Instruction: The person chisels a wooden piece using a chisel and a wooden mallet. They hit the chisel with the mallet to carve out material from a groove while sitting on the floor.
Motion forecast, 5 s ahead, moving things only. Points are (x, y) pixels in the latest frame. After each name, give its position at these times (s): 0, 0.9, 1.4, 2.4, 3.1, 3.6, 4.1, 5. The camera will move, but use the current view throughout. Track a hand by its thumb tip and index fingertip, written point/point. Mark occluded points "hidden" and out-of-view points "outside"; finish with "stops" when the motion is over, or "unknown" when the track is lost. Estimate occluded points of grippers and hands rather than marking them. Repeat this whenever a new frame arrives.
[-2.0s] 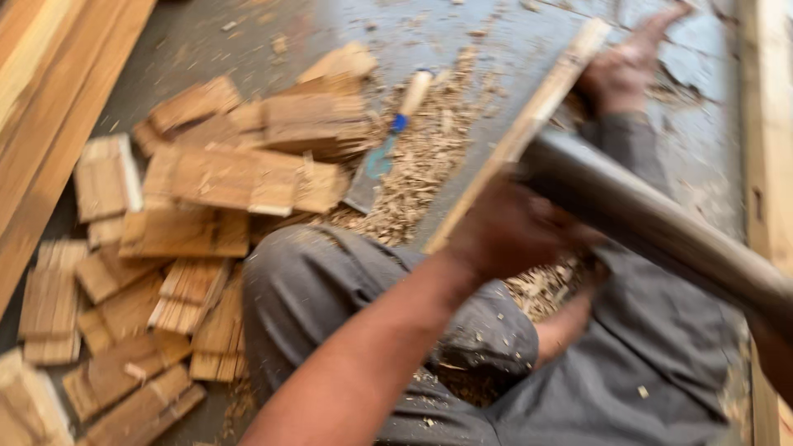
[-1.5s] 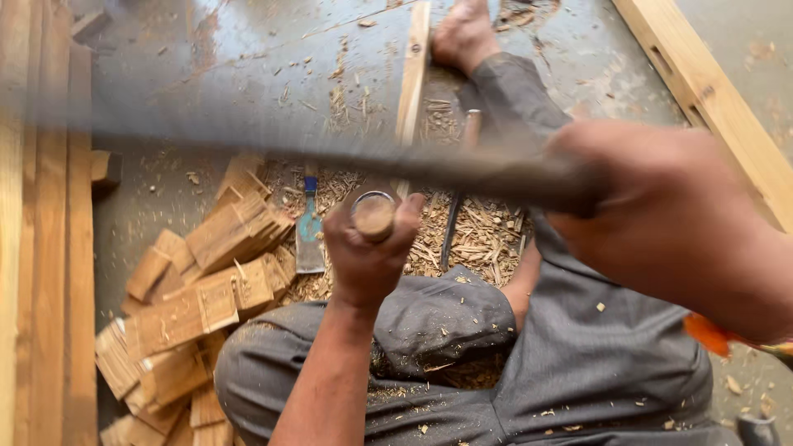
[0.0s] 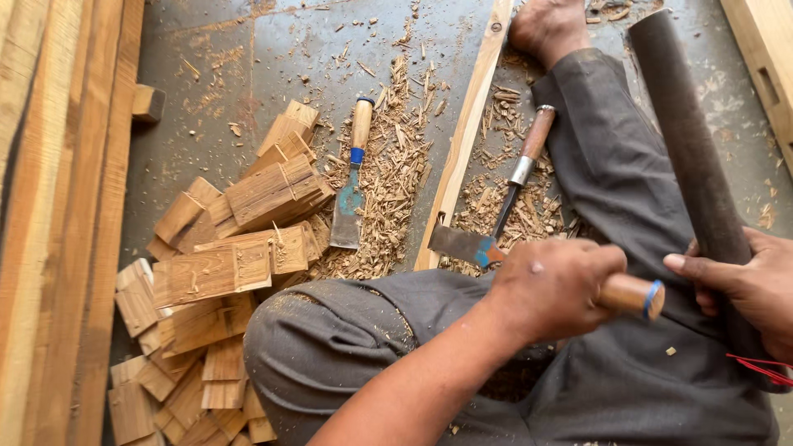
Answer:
wide chisel with brown handle and blue bands: (551, 273) (555, 258) (556, 257) (520, 236) (463, 182) (449, 180) (527, 215) (454, 201)
dark cylindrical mallet rod: (700, 186) (702, 188) (706, 185) (686, 166) outside (617, 97) (672, 198) (630, 187)
left hand: (618, 304)/(610, 277) (631, 279)/(615, 253) (629, 278)/(617, 252) (597, 249)/(592, 205) (528, 196)/(515, 188) (506, 189)/(505, 179) (569, 231)/(548, 211) (526, 214)/(501, 213)
right hand: (667, 264)/(690, 262) (685, 258)/(693, 267) (698, 260)/(703, 257) (719, 289)/(731, 293) (722, 198)/(767, 188) (672, 201)/(713, 201) (653, 283)/(681, 279) (650, 281)/(671, 258)

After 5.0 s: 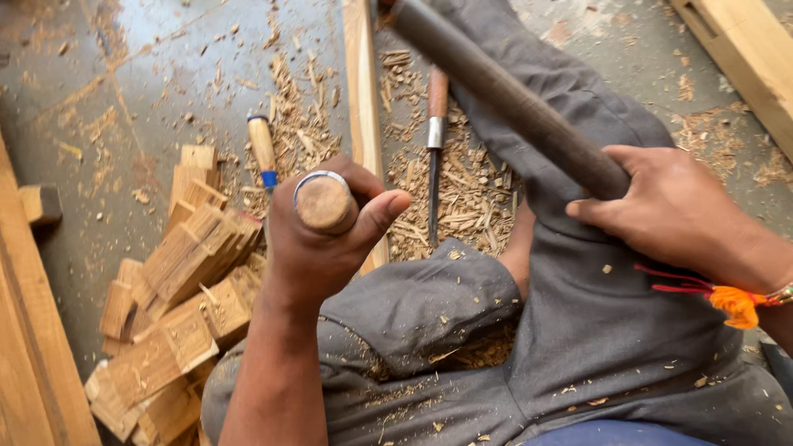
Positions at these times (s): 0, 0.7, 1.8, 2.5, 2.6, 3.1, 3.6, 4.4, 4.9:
wide chisel with brown handle and blue bands: (326, 211) (314, 221) (300, 206) (368, 215) (319, 212) (310, 198) (339, 200) (336, 208) (270, 172)
dark cylindrical mallet rod: (527, 118) (400, 53) (359, 168) (531, 97) (523, 78) (483, 91) (538, 79) (446, 115) (622, 81)
left hand: (407, 197)/(384, 203) (397, 202)/(388, 198) (368, 192)/(352, 200) (414, 220)/(396, 214) (369, 218)/(354, 212) (353, 197)/(337, 205) (386, 207)/(359, 189) (385, 225)/(366, 210) (253, 120)/(277, 107)
right hand: (572, 209)/(589, 177) (550, 120)/(568, 56) (501, 168)/(499, 146) (542, 203)/(573, 189) (541, 200)/(570, 186) (504, 222)/(535, 205) (496, 213)/(528, 190) (522, 177)/(548, 144) (606, 174)/(625, 166)

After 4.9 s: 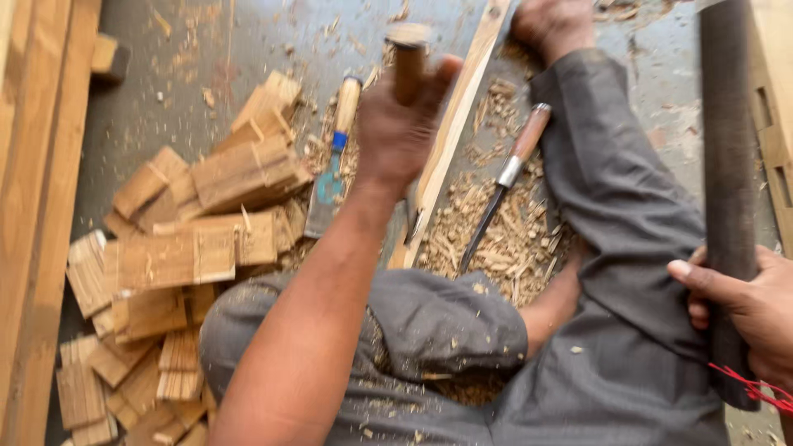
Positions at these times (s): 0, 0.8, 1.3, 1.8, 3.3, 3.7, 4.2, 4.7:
wide chisel with brown handle and blue bands: (408, 130) (376, 189) stops
narrow chisel with reddish handle and steel ferrule: (507, 176) (507, 176) (518, 152) (427, 122) (441, 214) (410, 216) (391, 222) (391, 213)
dark cylindrical mallet rod: (731, 198) (679, 202) (679, 179) (715, 197) (770, 252) (559, 131) (776, 183) outside
left hand: (448, 79)/(449, 77) (477, 146)/(454, 131) (514, 173)/(497, 152) (481, 120)/(475, 118) (513, 203)/(488, 196) (484, 199)/(460, 212) (466, 203)/(446, 206) (455, 204)/(432, 214)
right hand: (676, 272)/(695, 272) (644, 255)/(655, 260) (645, 240)/(659, 247) (669, 251)/(679, 257) (697, 238)/(713, 238) (641, 209)/(695, 204) (585, 187)/(613, 180) (661, 144)/(670, 144)

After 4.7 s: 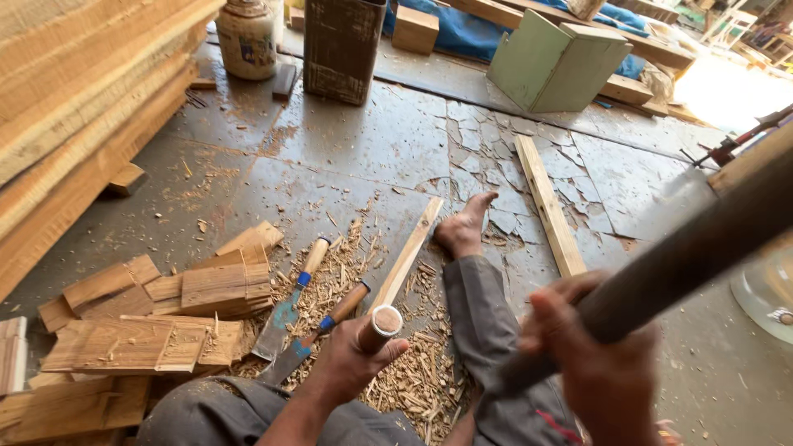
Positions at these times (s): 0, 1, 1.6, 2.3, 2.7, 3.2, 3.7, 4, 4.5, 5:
narrow chisel with reddish handle and steel ferrule: (368, 338) (341, 414) (363, 345) (382, 287) (378, 288) (393, 280) (378, 274) (374, 273) (387, 286) (383, 296)
dark cylindrical mallet rod: (663, 273) (525, 346) (517, 333) (525, 344) (521, 340) (519, 341) (517, 341) (515, 341) (493, 314) (460, 293)
left hand: (407, 345)/(388, 352) (367, 428)/(361, 422) (372, 370)/(355, 356) (404, 293)/(394, 287) (401, 293)/(389, 294) (411, 297)/(402, 273) (417, 277)/(400, 276) (413, 273)/(396, 269) (416, 280)/(394, 276) (415, 287)/(403, 288)
right hand: (527, 312)/(534, 315) (519, 405)/(548, 422) (518, 395)/(543, 406) (521, 396)/(548, 412) (522, 397)/(549, 413) (519, 399)/(544, 413) (521, 402)/(544, 412) (518, 399)/(542, 407) (488, 367)/(501, 353) (502, 308)/(515, 306)

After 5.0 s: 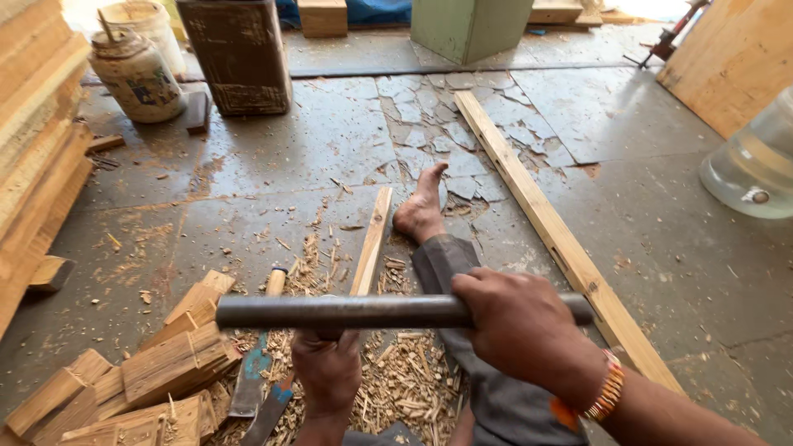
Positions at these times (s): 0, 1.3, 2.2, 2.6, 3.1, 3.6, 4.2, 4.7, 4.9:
narrow chisel with reddish handle and steel ferrule: (327, 337) (355, 262) (290, 319) (301, 339) (334, 363) (353, 342) (348, 268) (371, 281) (376, 287)
dark cylindrical mallet rod: (403, 311) (504, 303) (512, 299) (529, 300) (507, 300) (556, 315) (507, 275) (574, 351) (553, 318)
left hand: (362, 312)/(351, 317) (382, 253)/(356, 260) (336, 306)/(307, 302) (346, 337)/(328, 310) (380, 364)/(365, 343) (391, 345)/(377, 324) (381, 256)/(365, 272) (405, 276)/(389, 274) (410, 280)/(394, 280)
right hand: (452, 311)/(463, 307) (517, 369)/(541, 350) (519, 364)/(542, 368) (531, 357)/(552, 360) (524, 373)/(558, 377) (506, 322)/(530, 313) (518, 357)/(542, 355) (526, 316)/(546, 321) (513, 297)/(534, 293)

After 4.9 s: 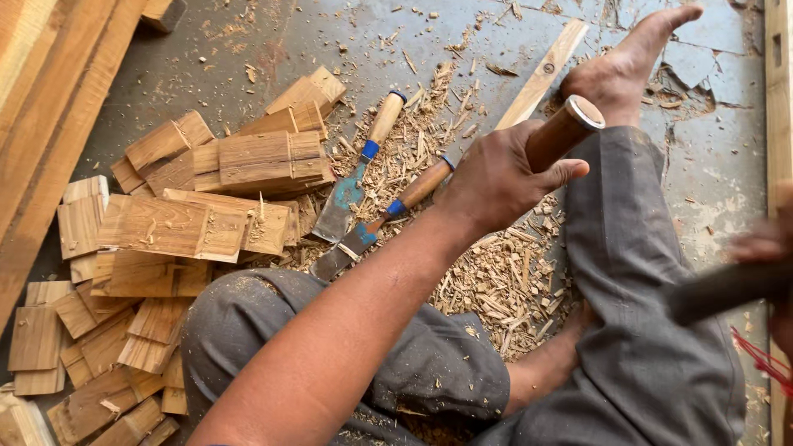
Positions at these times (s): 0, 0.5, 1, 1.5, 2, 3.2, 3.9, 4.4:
narrow chisel with reddish handle and steel ferrule: (527, 159) (520, 144) (512, 113) (523, 128) (505, 117) (547, 61) (468, 148) (489, 207)
dark cylindrical mallet rod: (737, 287) (673, 162) (730, 178) (740, 238) (639, 165) (590, 228) (575, 238) (574, 238)
left hand: (587, 170)/(552, 158) (578, 145)/(540, 149) (565, 112)/(524, 132) (576, 128)/(536, 141) (552, 120)/(517, 128) (660, 38)/(587, 55) (538, 162)/(503, 173) (566, 233)/(518, 187)
right hand: (692, 238)/(726, 246) (655, 276)/(694, 282) (670, 275)/(701, 292) (721, 165)/(729, 189) (611, 247)/(627, 263) (554, 247)/(563, 258) (545, 261)/(557, 272) (547, 258)/(555, 267)

